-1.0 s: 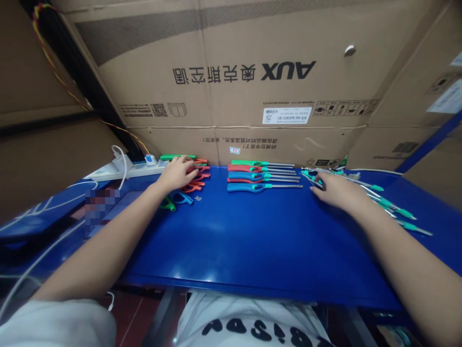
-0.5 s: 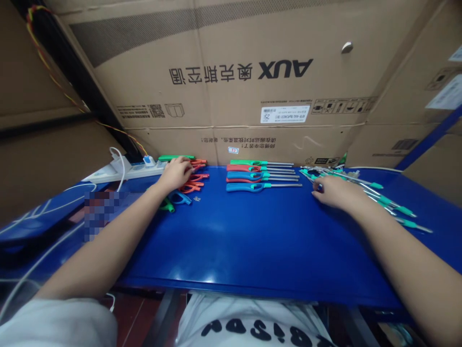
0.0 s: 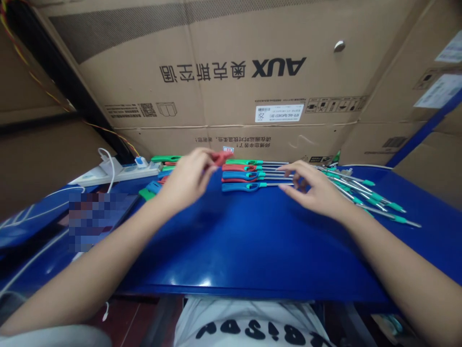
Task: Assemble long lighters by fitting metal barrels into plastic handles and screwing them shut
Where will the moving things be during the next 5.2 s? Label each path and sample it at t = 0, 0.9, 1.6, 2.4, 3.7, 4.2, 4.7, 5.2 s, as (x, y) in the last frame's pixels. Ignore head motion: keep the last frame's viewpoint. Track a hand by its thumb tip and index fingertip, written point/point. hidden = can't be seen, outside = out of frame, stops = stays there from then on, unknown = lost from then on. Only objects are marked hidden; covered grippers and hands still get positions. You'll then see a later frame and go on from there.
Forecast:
red plastic handle shell half: (218, 159) (251, 211) (263, 239) (257, 229) (244, 220) (245, 220) stops
red plastic handle cover half: (219, 155) (251, 204) (253, 210) (247, 206) stops
metal lighter barrel with wires: hidden hidden hidden (324, 163) (277, 191) (275, 215) (279, 218) (278, 222)
left hand: (216, 170)/(214, 172) (245, 219)/(244, 200) (248, 226)/(246, 218) (245, 238)/(246, 227) (241, 207)/(240, 189) (244, 207)/(239, 209) (243, 215)/(243, 214) (242, 217)/(243, 217)
right hand: (283, 187)/(279, 175) (271, 204)/(276, 205) (298, 186)/(309, 192) (322, 169)/(322, 168) (277, 195)/(273, 194) (276, 219)/(278, 225) (279, 219)/(281, 221) (279, 222)/(280, 224)

